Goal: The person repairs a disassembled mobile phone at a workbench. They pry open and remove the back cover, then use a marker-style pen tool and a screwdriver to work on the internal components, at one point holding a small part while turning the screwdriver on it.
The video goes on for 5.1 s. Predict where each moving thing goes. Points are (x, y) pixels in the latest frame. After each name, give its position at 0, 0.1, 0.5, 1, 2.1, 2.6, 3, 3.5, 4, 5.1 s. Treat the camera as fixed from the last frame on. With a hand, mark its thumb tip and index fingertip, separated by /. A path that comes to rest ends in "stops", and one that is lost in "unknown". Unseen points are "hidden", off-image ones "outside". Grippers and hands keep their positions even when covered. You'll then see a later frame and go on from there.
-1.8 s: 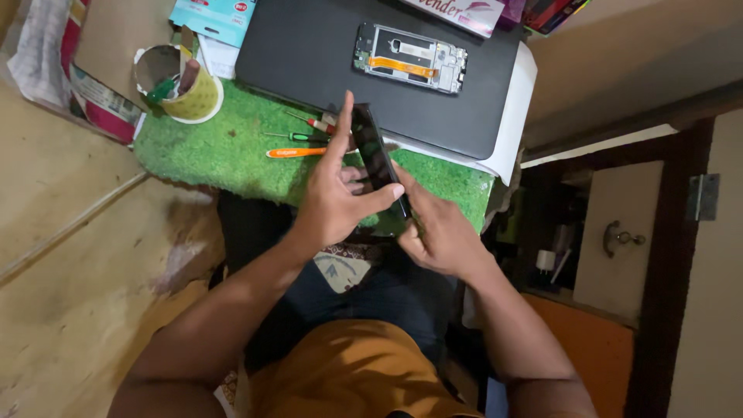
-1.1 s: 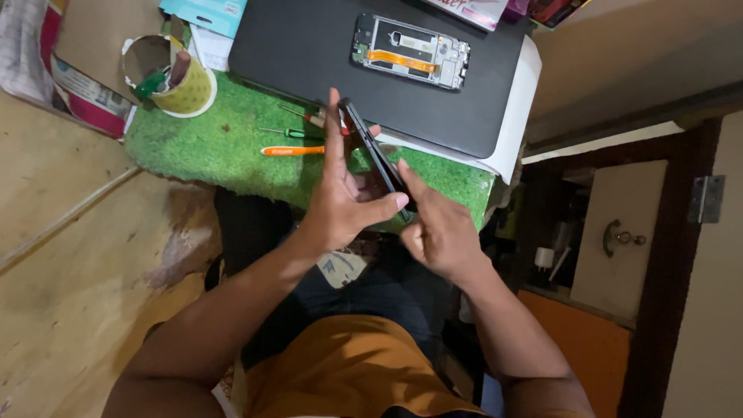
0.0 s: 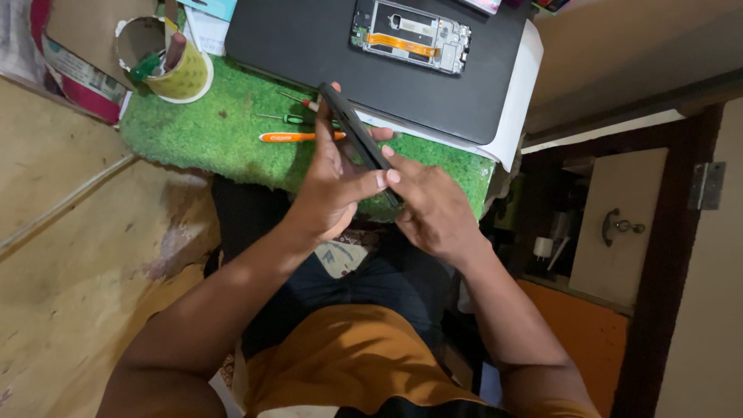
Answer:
black smartphone body: (358, 145) (357, 144) (359, 146) (372, 164) (372, 166) (370, 157) (369, 169) (370, 185) (364, 194) (384, 170)
black phone back cover: (365, 142) (364, 140) (367, 143) (381, 161) (381, 164) (380, 152) (421, 124) (430, 106) (427, 97) (426, 91)
black inner phone frame: hidden hidden hidden hidden hidden hidden (369, 169) (370, 185) (364, 194) (384, 170)
orange toothbrush: (311, 137) (311, 137) (311, 137) (311, 137) (311, 137) (311, 137) (311, 137) (311, 137) (311, 137) (334, 141)
green and black screwdriver: (296, 120) (296, 120) (296, 120) (296, 120) (296, 120) (296, 120) (296, 120) (296, 120) (296, 120) (330, 130)
left hand: (386, 181)/(334, 89) (383, 180)/(335, 87) (379, 184)/(338, 91) (376, 178)/(377, 122) (373, 171)/(389, 133) (384, 182)/(363, 106) (372, 208)/(353, 109) (368, 227)/(363, 113) (355, 245)/(363, 122) (340, 182)/(338, 114)
right hand: (406, 200)/(392, 170) (405, 201)/(391, 173) (400, 199)/(395, 185) (396, 216)/(404, 198) (413, 214)/(401, 184) (411, 206)/(408, 187) (458, 177)/(492, 118) (460, 150)/(498, 94) (460, 135)/(473, 117) (408, 218)/(438, 130)

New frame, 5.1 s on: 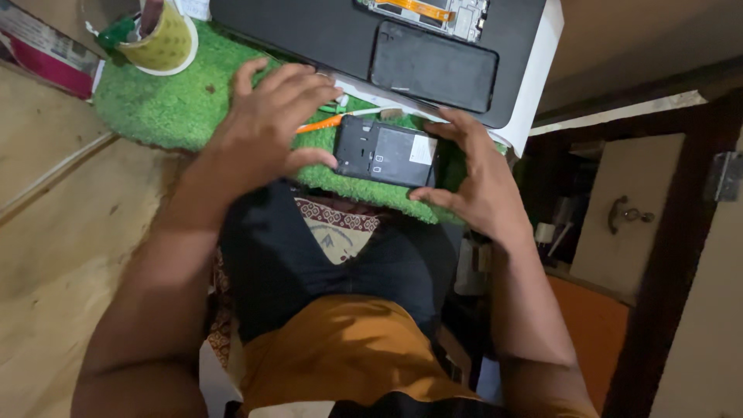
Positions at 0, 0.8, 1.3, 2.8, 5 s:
black smartphone body: (385, 152) (390, 156) (393, 151) (362, 154) (368, 142)
orange toothbrush: (333, 121) (242, 102) (301, 110) stops
green and black screwdriver: (329, 108) (227, 90) (242, 93) stops
left hand: (338, 164)/(336, 90) (342, 195)/(346, 112) (354, 190)/(363, 102) (379, 170)/(315, 89) (400, 188)/(310, 72)
right hand: (409, 203)/(444, 110) (421, 203)/(474, 117) (424, 201)/(460, 118) (399, 217)/(397, 195) unknown

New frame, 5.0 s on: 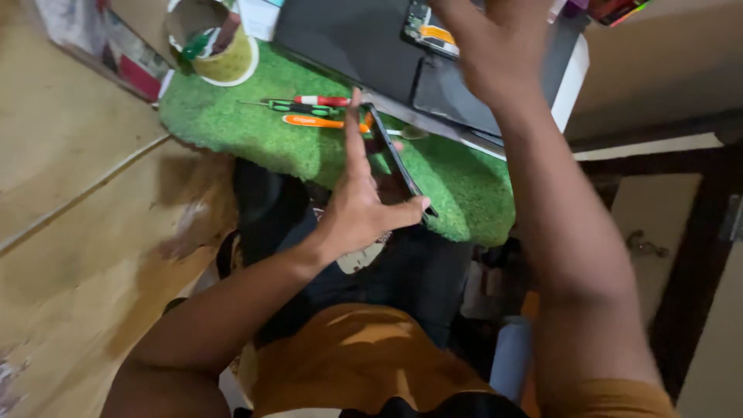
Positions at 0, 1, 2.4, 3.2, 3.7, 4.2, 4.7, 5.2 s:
flat metal pry tool with white label: hidden (477, 236) (440, 253) (440, 252) (445, 254) (476, 233) (445, 268) (468, 232)
left hand: (423, 205)/(350, 91) (445, 211)/(358, 102) (438, 195)/(367, 95) (438, 185)/(367, 89) (437, 189)/(371, 93) (438, 205)/(375, 101) (444, 202)/(375, 105) (444, 206)/(378, 100)

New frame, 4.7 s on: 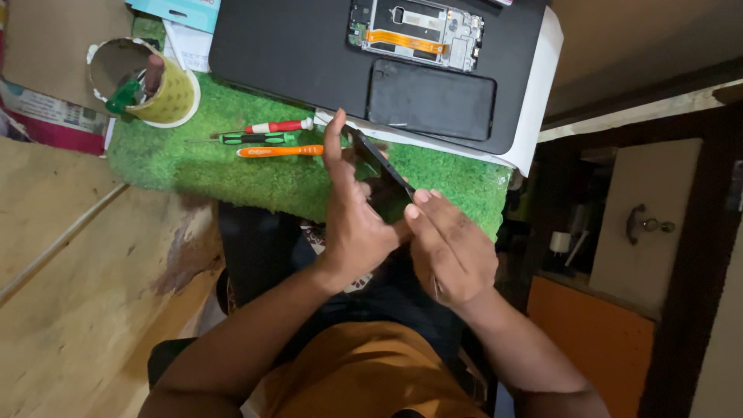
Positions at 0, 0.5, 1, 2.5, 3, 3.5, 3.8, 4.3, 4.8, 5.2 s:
black smartphone body: (382, 172) (385, 170) (392, 171) (369, 156) (371, 159) (378, 164) (381, 168) (376, 166) stops
black inner phone frame: hidden hidden hidden (371, 154) (374, 155) (382, 158) (388, 162) (379, 164) stops
flat metal pry tool with white label: (434, 279) (455, 236) hidden (468, 247) (456, 240) (476, 236) (489, 233) (540, 237) (496, 212) (484, 231)
left hand: (429, 206)/(340, 117) (429, 210)/(342, 112) (441, 217)/(358, 113) (356, 169)/(336, 89) (358, 172)/(339, 91) (373, 184)/(361, 88) (372, 187)/(367, 87) (363, 201)/(358, 79) (378, 217)/(345, 81) (383, 211)/(346, 81)
right hand: (423, 214)/(416, 203) (437, 207)/(430, 192) (432, 201)/(426, 187) (460, 233)/(456, 233) (447, 228)/(444, 227) (458, 214)/(452, 210) (453, 223)/(455, 219) (493, 229)/(480, 227) (433, 233)/(441, 189) (424, 248)/(435, 203)

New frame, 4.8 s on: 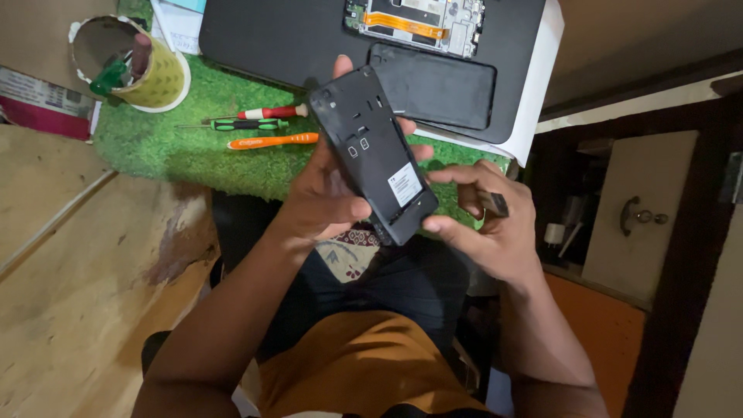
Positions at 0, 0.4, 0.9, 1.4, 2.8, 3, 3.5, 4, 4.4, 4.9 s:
black smartphone body: (371, 154) (374, 151) (383, 158) (402, 164) (377, 147) (376, 147) (369, 150) (378, 159) stops
black inner phone frame: (373, 153) (375, 150) (383, 158) (402, 164) (377, 147) (376, 147) (369, 150) (378, 159) stops
flat metal pry tool with white label: (492, 202) (480, 222) (478, 172) (485, 179) (484, 205) (484, 207) (470, 196) (455, 190) (460, 172) (455, 163)
left hand: (374, 206)/(341, 66) (379, 200)/(342, 67) (386, 153)/(389, 116) (412, 189)/(371, 86) (387, 164)/(380, 108) (385, 164)/(381, 112) (317, 121)/(399, 131) (323, 122)/(399, 123) (331, 127)/(396, 124) (330, 127)/(404, 126)
right hand: (429, 223)/(438, 179) (420, 238)/(432, 193) (437, 178)/(427, 175) (437, 191)/(434, 187) (445, 209)/(452, 184) (446, 210)/(450, 185) (436, 199)/(441, 175) (426, 190)/(436, 163) (441, 176)/(445, 148) (448, 166)/(445, 144)

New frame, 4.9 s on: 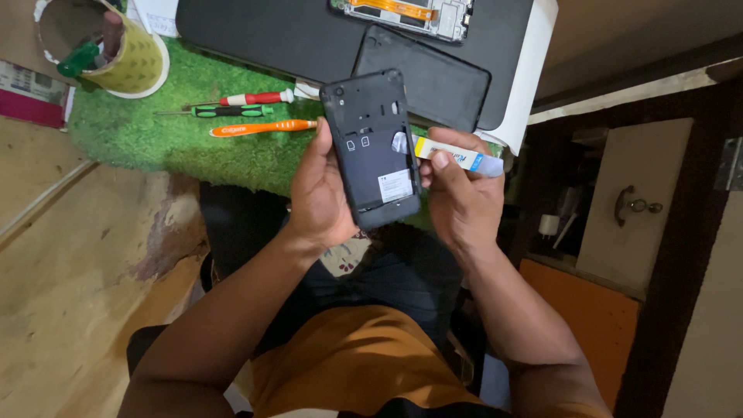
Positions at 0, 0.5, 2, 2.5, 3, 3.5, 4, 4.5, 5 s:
black smartphone body: (370, 150) (369, 153) (378, 153) (367, 148) (358, 153) (358, 169) (360, 170) (360, 171) (374, 165)
black inner phone frame: (370, 150) (368, 153) (384, 140) (446, 60) (425, 69) (430, 69) (435, 65) (434, 74) (438, 71)
flat metal pry tool with white label: (448, 153) (448, 150) (404, 125) (424, 81) (443, 42) (452, 45) (457, 27) (457, 45) (434, 146)
left hand: (318, 115)/(395, 115) (314, 115)/(400, 99) (349, 132)/(398, 120) (315, 123)/(385, 115) (301, 134)/(367, 109) (304, 155)/(365, 127) (306, 155)/(365, 126) (311, 156)/(368, 128) (322, 164)/(372, 126)
right hand: (440, 156)/(438, 133) (441, 150)/(433, 134) (372, 187)/(380, 68) (427, 133)/outside (445, 117)/(432, 2) (445, 112)/(442, 5) (449, 103)/(447, 4) (438, 105)/(453, 33) (404, 216)/(427, 124)

